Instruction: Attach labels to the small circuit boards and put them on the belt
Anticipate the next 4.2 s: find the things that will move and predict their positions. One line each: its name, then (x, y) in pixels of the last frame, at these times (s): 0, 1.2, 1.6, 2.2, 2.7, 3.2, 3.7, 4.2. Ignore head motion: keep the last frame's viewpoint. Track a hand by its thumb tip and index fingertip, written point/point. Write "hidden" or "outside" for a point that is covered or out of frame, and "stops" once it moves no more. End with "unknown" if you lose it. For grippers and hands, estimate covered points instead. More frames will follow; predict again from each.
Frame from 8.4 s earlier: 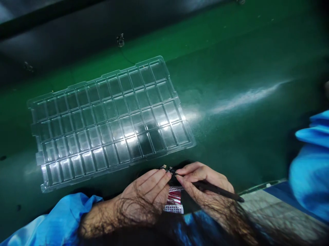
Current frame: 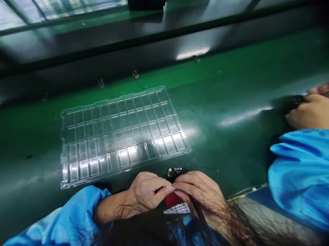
black tweezers: (197, 207) hidden hidden (220, 184) (213, 184) (213, 186) (214, 187) (219, 187)
red and white label sheet: (176, 202) hidden hidden (182, 201) (180, 194) (182, 193) (184, 192) (184, 199)

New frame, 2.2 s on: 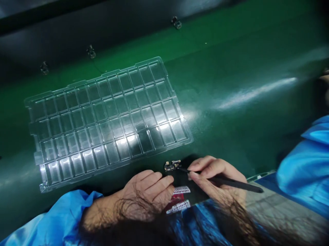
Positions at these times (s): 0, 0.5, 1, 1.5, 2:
black tweezers: (224, 180) (215, 179) (215, 181) (215, 183) (222, 183)
red and white label sheet: (178, 200) (176, 190) (179, 190) (181, 189) (180, 195)
left hand: (172, 197)/(172, 190) (167, 189)/(169, 181) (169, 189)/(171, 181) (171, 189)/(171, 181) (169, 197)/(172, 186)
right hand: (190, 173)/(203, 181) (184, 170)/(191, 178) (184, 170)/(192, 179) (183, 172)/(191, 180) (189, 171)/(197, 180)

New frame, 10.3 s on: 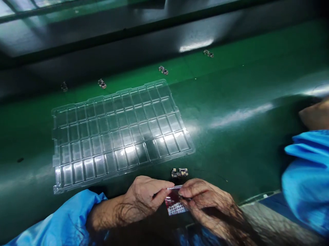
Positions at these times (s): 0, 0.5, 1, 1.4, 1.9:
black tweezers: hidden hidden (230, 198) (224, 182) (222, 186)
red and white label sheet: (176, 200) (176, 200) (181, 202) (184, 203) (185, 202)
right hand: (182, 200)/(190, 211) (182, 202)/(190, 211) (192, 188)/(204, 195) (192, 175)/(200, 180) (189, 178)/(198, 183)

